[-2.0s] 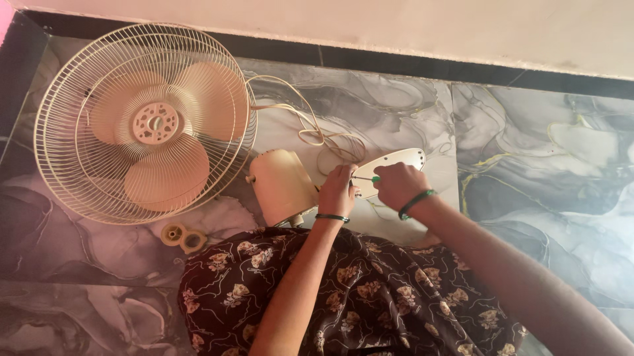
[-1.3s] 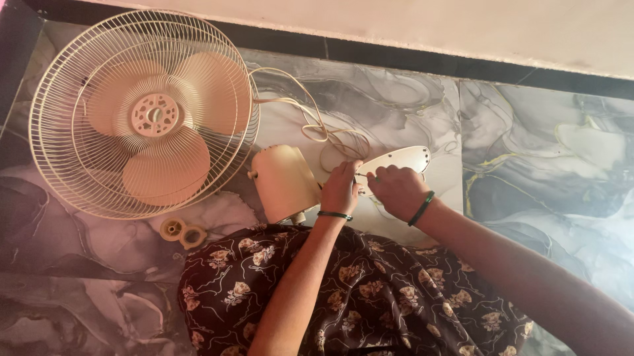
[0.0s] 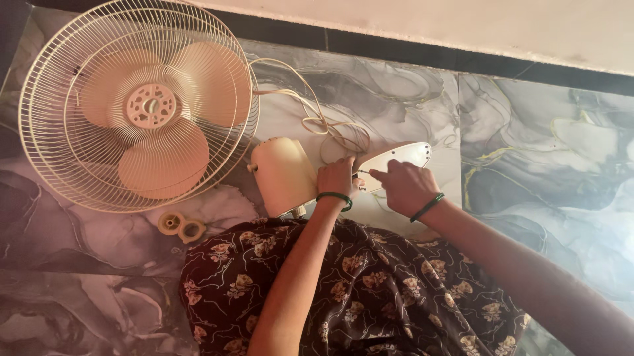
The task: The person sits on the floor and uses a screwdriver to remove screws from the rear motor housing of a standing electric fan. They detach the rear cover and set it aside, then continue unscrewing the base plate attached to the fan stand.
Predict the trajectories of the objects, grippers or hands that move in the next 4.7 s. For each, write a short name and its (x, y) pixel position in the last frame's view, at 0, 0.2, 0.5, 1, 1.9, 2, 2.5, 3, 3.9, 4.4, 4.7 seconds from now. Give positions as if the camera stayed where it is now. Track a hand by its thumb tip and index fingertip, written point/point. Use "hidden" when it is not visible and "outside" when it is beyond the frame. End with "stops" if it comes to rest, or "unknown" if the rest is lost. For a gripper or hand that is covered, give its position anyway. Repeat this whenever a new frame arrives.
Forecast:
green-handled screwdriver: (374, 173) (378, 178) (373, 173) (378, 174) (384, 200) (384, 200) (378, 196) (381, 202) (378, 194) (408, 184) (401, 183)
cream fan motor housing with stand and base: (335, 175) (335, 177) (335, 175) (335, 174) (335, 176) (335, 176) (334, 176) (335, 175) (334, 176) (348, 180) (347, 177)
left hand: (363, 183)/(352, 159) (363, 184)/(351, 160) (362, 184)/(352, 163) (362, 183)/(353, 159) (362, 182)/(352, 159) (362, 182)/(352, 159) (362, 183)/(352, 161) (362, 181)/(352, 162) (359, 183)/(351, 161) (362, 179)/(369, 171) (357, 178)/(363, 173)
right hand: (392, 185)/(375, 173) (383, 184)/(372, 176) (386, 185)/(374, 176) (392, 189)/(378, 172) (384, 204)/(377, 194) (385, 204)/(377, 196) (383, 208)/(375, 197) (382, 211)/(372, 201) (391, 208)/(377, 190) (402, 187)/(403, 168) (397, 185)/(393, 168)

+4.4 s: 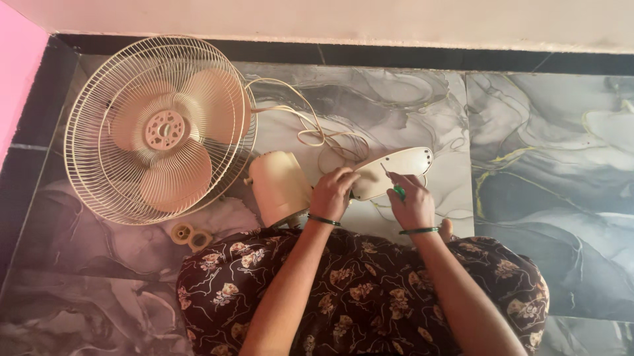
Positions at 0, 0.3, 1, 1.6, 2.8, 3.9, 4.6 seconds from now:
green-handled screwdriver: (395, 186) (389, 185) (382, 189) (381, 189) (366, 182) (355, 172) (356, 167)
left hand: (351, 183)/(356, 175) (346, 182)/(351, 177) (345, 178)/(350, 166) (355, 183)/(333, 160) (358, 185)/(341, 171) (357, 182)/(341, 170) (353, 168)/(351, 165)
right hand: (389, 189)/(390, 171) (385, 188)/(380, 170) (381, 194)/(372, 174) (377, 193)/(371, 170) (364, 185)/(364, 176) (361, 187)/(367, 186) (371, 176)/(354, 168)

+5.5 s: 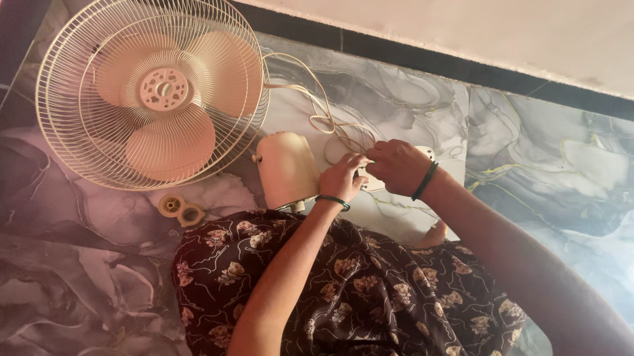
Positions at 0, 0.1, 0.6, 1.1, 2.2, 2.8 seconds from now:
left hand: (367, 180)/(366, 161) (367, 175)/(367, 162) (368, 167)/(368, 162) (365, 165)/(367, 161) stops
right hand: (384, 176)/(377, 175) (382, 175)/(376, 176) (382, 166)/(377, 166) (391, 176)/(376, 175) (374, 167)/(381, 151) (386, 176)/(374, 176)

